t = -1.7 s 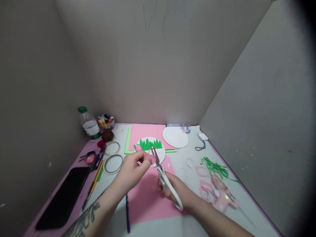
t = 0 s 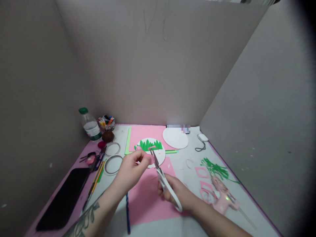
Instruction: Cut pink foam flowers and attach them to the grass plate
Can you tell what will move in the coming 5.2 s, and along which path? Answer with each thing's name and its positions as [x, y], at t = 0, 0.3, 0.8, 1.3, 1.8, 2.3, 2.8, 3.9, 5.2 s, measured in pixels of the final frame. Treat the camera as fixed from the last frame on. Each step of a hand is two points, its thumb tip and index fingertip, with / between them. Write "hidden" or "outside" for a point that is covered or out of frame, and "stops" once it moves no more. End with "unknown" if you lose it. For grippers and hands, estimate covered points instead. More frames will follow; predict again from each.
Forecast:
white-handled scissors: [161, 174] [161, 173] [161, 174] [161, 174] [161, 174] [161, 174] [161, 173] [161, 173] [179, 160]
small pink foam flower cutout: [150, 159] [149, 158] [149, 159] [149, 159] [149, 159] [150, 159] [150, 160] [150, 159] [156, 157]
left hand: [150, 156]/[149, 164] [154, 159]/[151, 165] [152, 162]/[150, 168] [152, 161]/[150, 167] [152, 161]/[150, 168] [153, 162]/[149, 169] [153, 163]/[149, 170] [152, 161]/[149, 169] [155, 158]/[155, 169]
right hand: [159, 195]/[162, 189] [161, 194]/[161, 188] [162, 195]/[161, 189] [160, 194]/[160, 189] [160, 194]/[160, 190] [160, 192]/[160, 189] [162, 193]/[160, 189] [161, 193]/[161, 189] [168, 177]/[167, 172]

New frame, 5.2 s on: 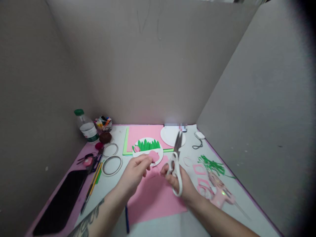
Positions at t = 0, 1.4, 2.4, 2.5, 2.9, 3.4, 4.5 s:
white-handled scissors: [176, 158] [181, 152] [160, 165] [158, 168] [156, 171] stops
small pink foam flower cutout: [154, 156] [154, 160] [147, 157] [144, 154] [145, 157] stops
left hand: [152, 157]/[152, 168] [158, 164]/[154, 162] [150, 157]/[145, 157] [148, 155]/[144, 154] [150, 156]/[146, 157] [147, 153]/[146, 158] [145, 156]/[145, 161]
right hand: [166, 175]/[165, 170] [166, 167]/[170, 165] [158, 181]/[158, 177] [156, 186]/[156, 181] [152, 191]/[154, 186] [153, 192]/[155, 186] [155, 194]/[156, 187]

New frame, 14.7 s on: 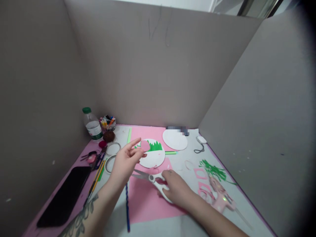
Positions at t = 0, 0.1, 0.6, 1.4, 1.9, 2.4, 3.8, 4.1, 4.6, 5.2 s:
white-handled scissors: [155, 179] [153, 182] [156, 193] [163, 194] [163, 194] [163, 194] [159, 191] [156, 193] [173, 167] [178, 169]
small pink foam flower cutout: [145, 145] [146, 147] [152, 154] [166, 172] [165, 175] [166, 172] [151, 156] [139, 148] [138, 149] [139, 165]
left hand: [145, 150]/[140, 139] [145, 151]/[140, 139] [151, 157]/[150, 157] [168, 176]/[167, 174] [168, 175]/[164, 180] [165, 171]/[164, 175] [152, 155]/[152, 157] [138, 145]/[138, 146] [135, 147]/[137, 149] [138, 163]/[139, 167]
right hand: [160, 190]/[163, 184] [160, 192]/[161, 184] [170, 196]/[168, 194] [174, 170]/[172, 171] [175, 164]/[174, 157] [170, 169]/[173, 174] [161, 195]/[159, 187] [160, 204]/[157, 194] [178, 172]/[174, 169] [162, 165]/[158, 163]

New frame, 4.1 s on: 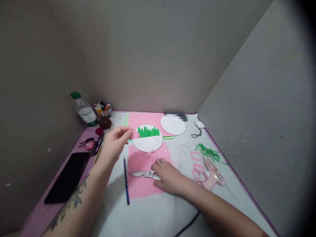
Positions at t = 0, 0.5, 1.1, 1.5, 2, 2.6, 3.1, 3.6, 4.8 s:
white-handled scissors: [152, 174] [168, 151] [173, 153] stops
small pink foam flower cutout: [134, 134] [133, 135] [136, 150] [137, 153] [132, 148] [136, 145] [133, 153] [137, 157] [140, 165]
rectangular pink foam strip: hidden hidden hidden hidden hidden [165, 154] [153, 164] [151, 161] [150, 169]
left hand: [133, 131]/[133, 132] [130, 134]/[132, 135] [135, 149]/[136, 152] [137, 151]/[137, 154] [132, 145]/[133, 149] [138, 145]/[137, 148] [136, 152]/[135, 154] [139, 155]/[136, 158] [145, 164]/[144, 163]
right hand: [156, 182]/[153, 175] [173, 156]/[170, 153] [159, 149]/[154, 148] [171, 150]/[167, 150] [149, 158]/[139, 158] [166, 153]/[162, 154] [150, 166]/[147, 168] [154, 159]/[152, 161] [157, 161]/[157, 160]

